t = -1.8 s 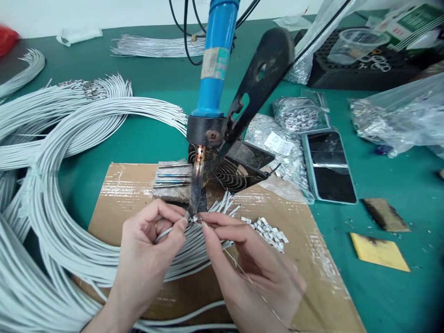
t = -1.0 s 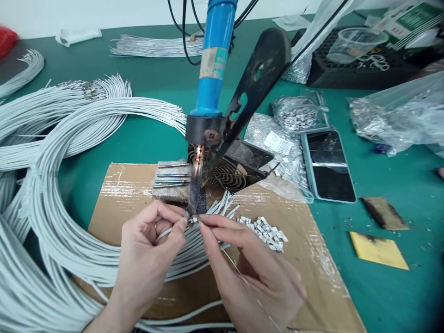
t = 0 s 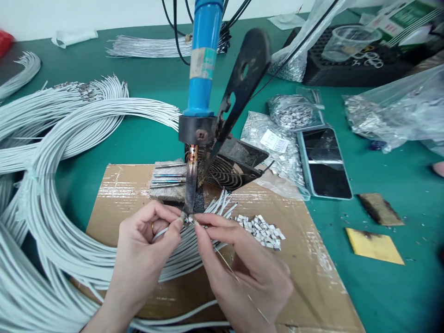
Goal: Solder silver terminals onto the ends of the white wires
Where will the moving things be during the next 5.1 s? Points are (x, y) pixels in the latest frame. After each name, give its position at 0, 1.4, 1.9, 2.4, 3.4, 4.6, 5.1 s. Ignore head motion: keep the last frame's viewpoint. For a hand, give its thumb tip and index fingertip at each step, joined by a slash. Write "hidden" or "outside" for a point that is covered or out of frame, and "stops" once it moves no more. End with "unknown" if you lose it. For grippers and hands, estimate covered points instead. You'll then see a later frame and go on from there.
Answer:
thin solder wire: (238, 279) (239, 278) (258, 272) (367, 299) outside outside outside
white wire: (160, 234) (161, 232) (170, 257) outside stops
white wire: hidden hidden hidden hidden outside (168, 327) outside
small silver terminal: (189, 219) (192, 218) (202, 238) (246, 301) hidden hidden hidden
left hand: (188, 223)/(181, 227) (188, 220)/(181, 225) (194, 238)/(189, 247) (175, 298)/(191, 300) outside (195, 306)/outside (213, 331)/outside
right hand: (202, 224)/(198, 236) (203, 222)/(200, 236) (225, 221)/(228, 228) (403, 279)/(321, 262) (233, 317)/(224, 319) (225, 310)/(206, 308) (220, 311)/outside

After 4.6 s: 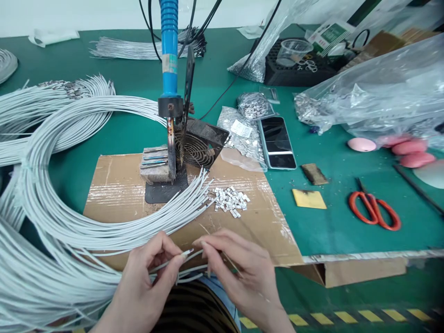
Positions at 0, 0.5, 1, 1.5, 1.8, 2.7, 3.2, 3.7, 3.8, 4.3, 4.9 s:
thin solder wire: (232, 265) (225, 273) (226, 261) (225, 260) (226, 256) (236, 261) (227, 281) (223, 263) (221, 261) (233, 248) (231, 259)
white wire: (162, 265) (162, 270) (161, 260) (162, 262) (162, 264) (166, 259) (166, 261) (161, 263) (162, 263) (163, 253) (164, 254)
left hand: (182, 249)/(176, 270) (195, 258)/(178, 276) (180, 241)/(174, 263) (183, 244)/(175, 264) (185, 250)/(178, 269) (185, 252)/(181, 269) (188, 237)/(181, 254) (197, 247)/(182, 255) (197, 248)/(182, 256) (193, 240)/(182, 249) (195, 243)/(181, 252)
right hand: (204, 244)/(189, 242) (200, 245)/(196, 265) (188, 248)/(179, 245) (187, 248)/(181, 248) (191, 252)/(186, 256) (193, 254)/(191, 267) (189, 248)/(183, 253) (193, 238)/(197, 261) (191, 240)/(196, 265) (198, 233)/(194, 235) (192, 243)/(184, 242)

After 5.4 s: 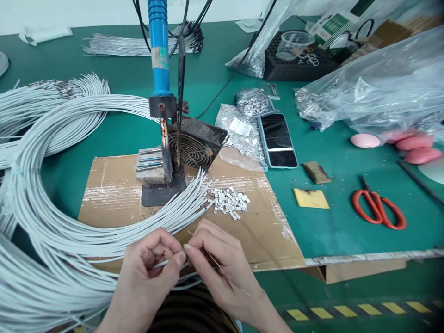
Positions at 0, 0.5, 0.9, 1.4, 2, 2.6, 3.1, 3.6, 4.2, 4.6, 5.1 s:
thin solder wire: (219, 265) (283, 248) (297, 252) (236, 249) (230, 246) (227, 246) (221, 239) (212, 229) (212, 219) stops
white wire: (162, 265) (160, 255) (157, 254) (159, 252) (160, 246) (161, 239) (155, 223) (150, 210) (149, 200) stops
small silver terminal: hidden (233, 214) (219, 221) (193, 235) (185, 236) (188, 229) (181, 210) (173, 196) (172, 188) stops
left hand: (194, 255)/(179, 263) (189, 245)/(178, 252) (186, 241)/(176, 249) (188, 244)/(179, 247) (187, 241)/(178, 245) (187, 232)/(178, 238) (178, 214)/(171, 220) (170, 199)/(165, 205) (167, 190)/(166, 193) stops
right hand: (189, 244)/(196, 270) (239, 212)/(238, 214) (238, 214)/(240, 220) (195, 230)/(189, 230) (187, 232)/(180, 225) (197, 220)/(180, 217) (209, 212)/(207, 232) (187, 205)/(188, 219) (185, 195)/(187, 207) (184, 193)/(186, 206) (182, 194)/(185, 205)

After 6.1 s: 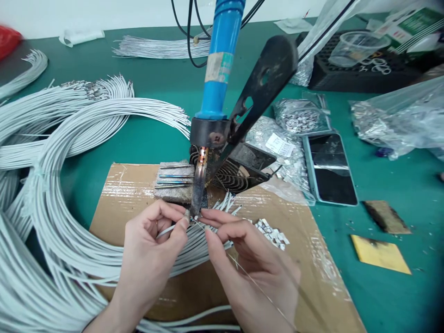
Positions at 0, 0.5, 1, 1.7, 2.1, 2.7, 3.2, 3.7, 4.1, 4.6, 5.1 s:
thin solder wire: (251, 279) (251, 280) (251, 280) (251, 280) (251, 280) (250, 281) (245, 280) (252, 283) outside outside outside
white wire: (165, 231) (165, 232) (165, 232) (164, 232) (164, 231) (165, 232) (164, 232) (168, 245) (167, 287) (167, 305) (165, 304)
small silver terminal: (194, 219) (195, 219) (195, 219) (194, 219) (194, 219) (194, 220) (192, 220) (198, 233) (202, 271) (200, 279) (199, 279)
left hand: (191, 222)/(186, 227) (191, 221)/(188, 226) (192, 221)/(188, 226) (192, 222)/(188, 228) (192, 220)/(187, 226) (190, 220)/(188, 228) (188, 222)/(186, 228) (193, 240)/(190, 246) (203, 293)/(198, 301) (208, 328)/(200, 324) (205, 319)/(200, 322)
right hand: (208, 230)/(212, 246) (207, 230)/(211, 246) (208, 230)/(210, 246) (207, 228)/(209, 244) (207, 229)/(210, 245) (206, 228)/(207, 241) (205, 229)/(204, 243) (272, 231)/(253, 236) (217, 273)/(223, 307) (215, 286)/(219, 322) (217, 288)/(217, 321)

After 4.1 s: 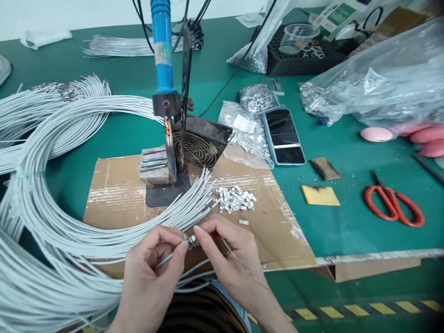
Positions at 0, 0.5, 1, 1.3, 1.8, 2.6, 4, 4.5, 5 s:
red-handled scissors: (390, 201) (390, 201) (390, 201) (390, 201) (390, 201) (390, 201) (390, 201) (401, 201) (364, 234)
thin solder wire: (239, 262) (238, 268) (239, 269) (276, 257) (291, 239) (306, 269) (279, 255) outside (441, 304)
white wire: (164, 260) (165, 273) (164, 274) (177, 269) (170, 253) (176, 257) (176, 257) (176, 257) hidden
white wire: hidden hidden hidden hidden hidden (194, 297) (172, 264) (161, 286) (148, 313)
small silver terminal: (192, 239) (191, 245) (190, 245) (205, 256) (193, 235) (197, 248) stops
left hand: (188, 244)/(185, 249) (193, 265)/(187, 264) (191, 261)/(187, 264) (178, 267)/(186, 279) (152, 258)/(162, 248) (217, 288)/(215, 297) (197, 246)/(189, 262) unknown
right hand: (198, 226)/(205, 251) (196, 234)/(201, 259) (198, 235)/(200, 260) (290, 216)/(250, 228) (284, 208)/(253, 223) (251, 222)/(250, 225) (245, 209)/(226, 215) (383, 196)/(383, 197) unknown

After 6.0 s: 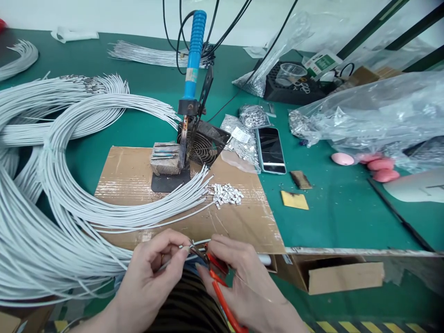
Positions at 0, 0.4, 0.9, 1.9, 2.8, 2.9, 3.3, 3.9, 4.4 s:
red-handled scissors: (217, 279) (218, 275) (226, 272) (215, 272) (348, 201) stops
thin solder wire: (253, 289) (251, 287) (261, 287) (239, 291) (236, 267) (236, 264) (234, 252) (232, 251) (238, 256)
white wire: (166, 264) (167, 262) (167, 254) (168, 253) (168, 245) (169, 243) (173, 242) stops
left hand: (189, 247)/(193, 254) (189, 245)/(192, 252) (187, 238)/(190, 252) (188, 237)/(191, 244) (188, 229)/(181, 245) (189, 227)/(181, 244) (191, 226)/(181, 244) (194, 229)/(182, 247) (194, 235)/(181, 250)
right hand: (200, 261)/(222, 276) (209, 266)/(228, 279) (212, 253)/(236, 272) (208, 260)/(224, 281) unknown

